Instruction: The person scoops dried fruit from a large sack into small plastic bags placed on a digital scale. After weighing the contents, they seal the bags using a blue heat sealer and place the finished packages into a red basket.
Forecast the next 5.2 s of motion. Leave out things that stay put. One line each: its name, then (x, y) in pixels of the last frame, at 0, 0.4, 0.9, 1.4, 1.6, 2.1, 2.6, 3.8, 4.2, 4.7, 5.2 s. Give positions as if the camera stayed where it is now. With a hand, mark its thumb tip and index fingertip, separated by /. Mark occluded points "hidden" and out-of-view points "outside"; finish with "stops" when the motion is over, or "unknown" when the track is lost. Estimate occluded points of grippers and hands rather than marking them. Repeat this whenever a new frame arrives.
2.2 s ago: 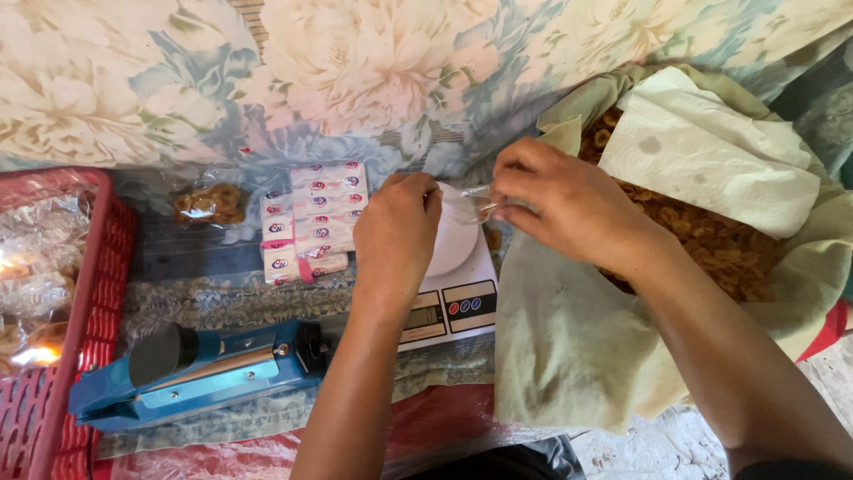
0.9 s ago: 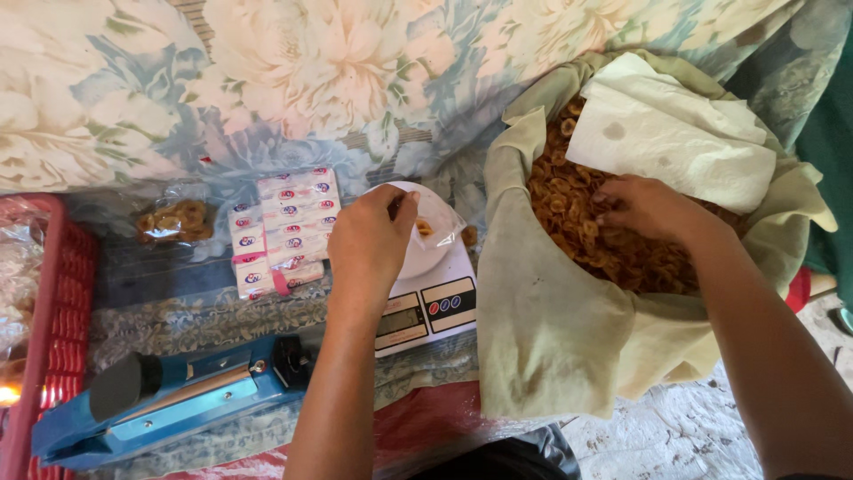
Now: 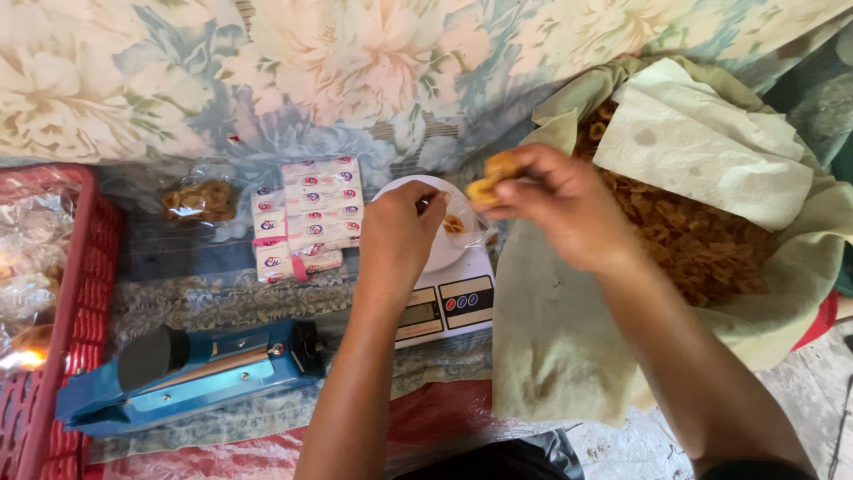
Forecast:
small clear plastic bag: (461, 224) (441, 216) (450, 210) (465, 203) (468, 208) (470, 211) (473, 209) (454, 213) (442, 213) (452, 204) (445, 204)
handful of dried fruit slices: (492, 181) (443, 202) hidden hidden hidden hidden hidden hidden hidden hidden hidden
handful of dried fruit slices: hidden hidden hidden hidden hidden hidden (611, 205) (482, 187) (442, 205) hidden hidden
left hand: (443, 195)/(438, 193) (432, 196)/(434, 196) (433, 191)/(433, 193) (439, 187)/(432, 189) (442, 190)/(435, 192) (439, 195)/(432, 198) (442, 195)/(435, 198) (436, 195)/(436, 198) (426, 191)/(432, 194) (426, 190)/(427, 189) (424, 190)/(420, 188)
right hand: (506, 189)/(495, 173) (460, 216)/(448, 200) (471, 207)/(449, 185) (640, 247)/(633, 207) (628, 247)/(627, 207) (649, 191)/(644, 186) (635, 218)/(602, 186) (491, 194)/(484, 183) (457, 205)/(442, 190) (490, 177)/(475, 158) (638, 222)/(632, 208)

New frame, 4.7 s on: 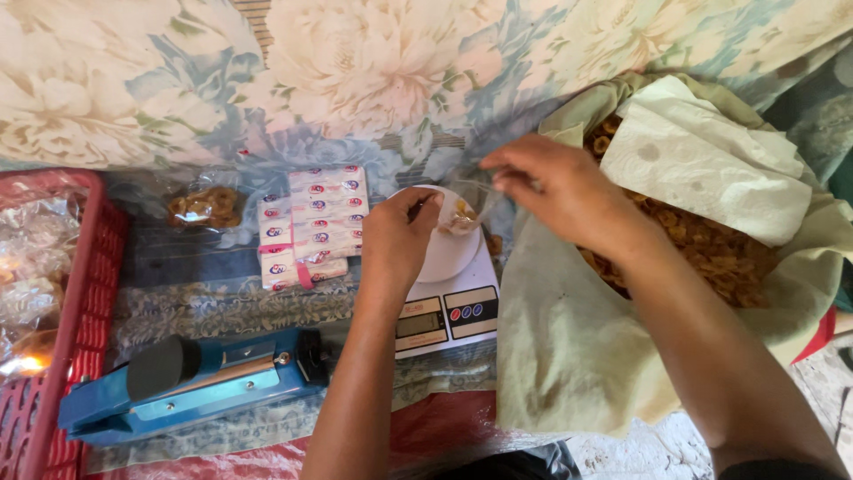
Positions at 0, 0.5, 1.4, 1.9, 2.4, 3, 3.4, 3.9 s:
small clear plastic bag: (461, 209) (454, 210) (447, 220) (423, 224) (428, 209) (431, 200) (436, 205) (447, 222)
left hand: (436, 195)/(436, 194) (434, 195)/(429, 193) (428, 199)/(431, 196) (411, 199)/(416, 198) (372, 188)/(380, 182) (437, 231)/(414, 180) (438, 224)/(433, 182) (466, 251)/(455, 201)
right hand: (500, 184)/(486, 165) (643, 230)/(637, 215) (461, 215)/(457, 202) (422, 230)/(418, 217) (447, 215)/(450, 202) (458, 192)/(447, 176) (457, 205)/(459, 194) (490, 218)/(478, 182)

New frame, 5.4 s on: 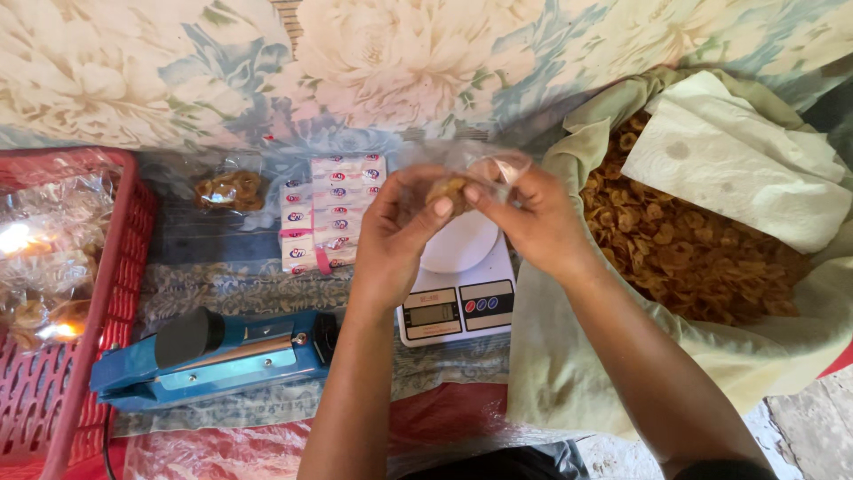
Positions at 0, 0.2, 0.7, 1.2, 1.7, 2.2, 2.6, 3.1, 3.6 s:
small clear plastic bag: (456, 180) (451, 169) (442, 170) (431, 185) (455, 168) (474, 163) (443, 158) (477, 146) (491, 131)
left hand: (446, 203)/(437, 171) (445, 208)/(430, 167) (443, 214)/(428, 160) (409, 182)/(416, 161) (460, 204)/(454, 165) (462, 208)/(447, 168) (409, 166)/(436, 158) (441, 209)/(433, 180) (433, 187)/(435, 183)
right hand: (470, 194)/(464, 176) (478, 182)/(467, 170) (467, 181)/(471, 169) (463, 180)/(463, 165) (488, 156)/(482, 143) (479, 200)/(483, 157) (497, 164)/(486, 165) (522, 149)/(514, 143) (536, 139)/(531, 139)

